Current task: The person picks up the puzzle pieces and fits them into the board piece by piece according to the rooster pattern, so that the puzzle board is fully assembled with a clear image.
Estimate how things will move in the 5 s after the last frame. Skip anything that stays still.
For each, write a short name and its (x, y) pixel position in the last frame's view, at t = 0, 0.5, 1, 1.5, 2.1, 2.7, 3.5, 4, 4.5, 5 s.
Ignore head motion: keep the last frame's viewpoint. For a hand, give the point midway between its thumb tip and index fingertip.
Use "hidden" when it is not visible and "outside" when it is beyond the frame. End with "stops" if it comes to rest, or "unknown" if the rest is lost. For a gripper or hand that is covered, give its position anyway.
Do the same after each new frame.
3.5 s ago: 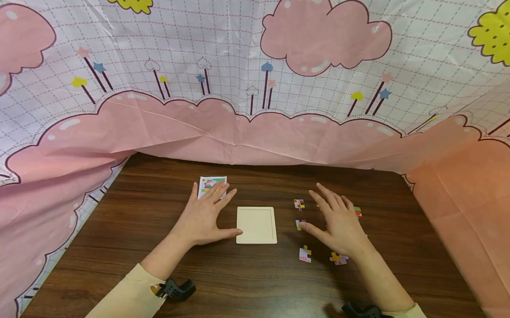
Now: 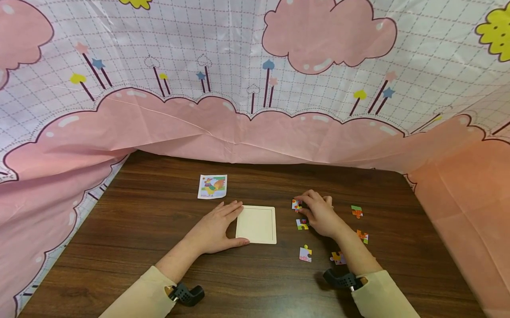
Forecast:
puzzle piece with rooster head: (296, 205) (297, 203) (291, 201) (280, 202) (263, 203) (249, 211) stops
right hand: (298, 204) (299, 203) (294, 201) (283, 201) (266, 203) (255, 210) (248, 212) (248, 211) (249, 211) (261, 207)

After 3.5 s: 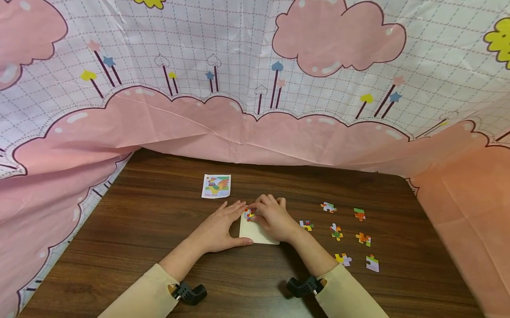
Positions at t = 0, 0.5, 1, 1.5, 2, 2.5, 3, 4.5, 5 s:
right hand: (252, 212) (252, 211) (253, 211) (265, 208) (288, 202) (310, 201) (324, 203) (330, 207) (328, 207)

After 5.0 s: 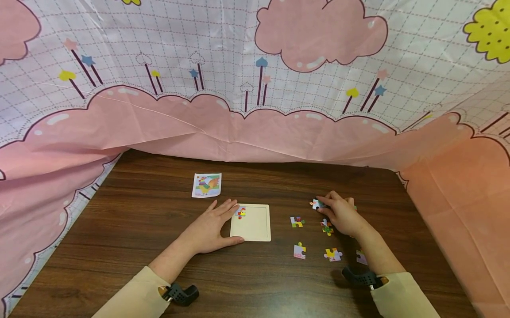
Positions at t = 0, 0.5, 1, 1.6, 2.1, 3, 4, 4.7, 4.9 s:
light blue puzzle piece: (317, 204) (318, 206) (317, 201) (307, 195) (291, 195) (259, 205) (250, 211) stops
right hand: (319, 203) (319, 204) (317, 199) (308, 195) (293, 196) (263, 205) (253, 209) stops

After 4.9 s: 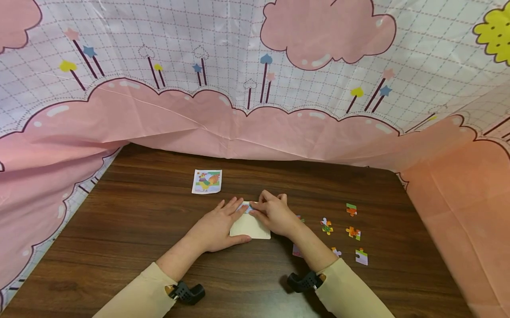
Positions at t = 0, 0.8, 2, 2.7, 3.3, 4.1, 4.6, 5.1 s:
green and orange corner puzzle piece: (351, 209) (351, 209) hidden (352, 209) (353, 208) (354, 209) (352, 208) (339, 202)
right hand: (254, 207) (261, 208) (329, 203) (349, 208) (352, 208) (354, 208) (353, 207) (340, 201)

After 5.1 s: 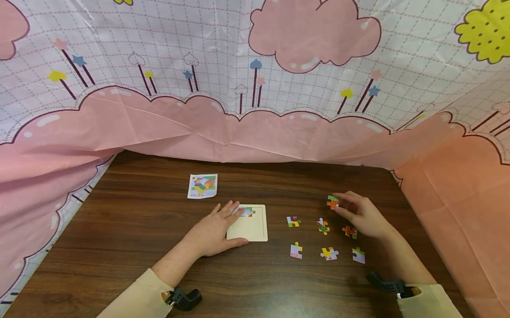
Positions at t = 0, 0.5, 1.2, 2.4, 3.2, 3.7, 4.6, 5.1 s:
green and orange corner puzzle piece: (333, 202) (315, 200) (285, 203) (256, 213) stops
right hand: (335, 201) (317, 199) (288, 201) (261, 211) (260, 211) (259, 212) (274, 209) (295, 216)

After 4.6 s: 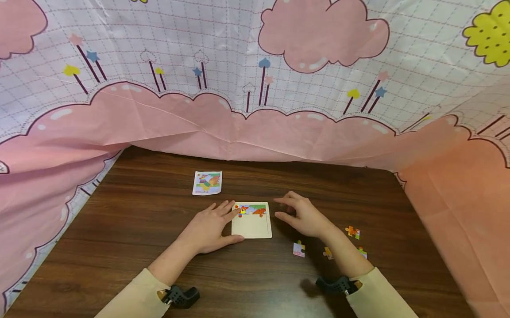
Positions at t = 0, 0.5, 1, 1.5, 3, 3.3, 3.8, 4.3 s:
lavender, green and yellow puzzle piece: (296, 221) (296, 221) (296, 220) (297, 219) (298, 213) (294, 213) (283, 211) (264, 212)
right hand: (278, 207) (299, 214) (300, 221) (301, 220) (304, 216) (299, 212) (288, 210) (269, 210)

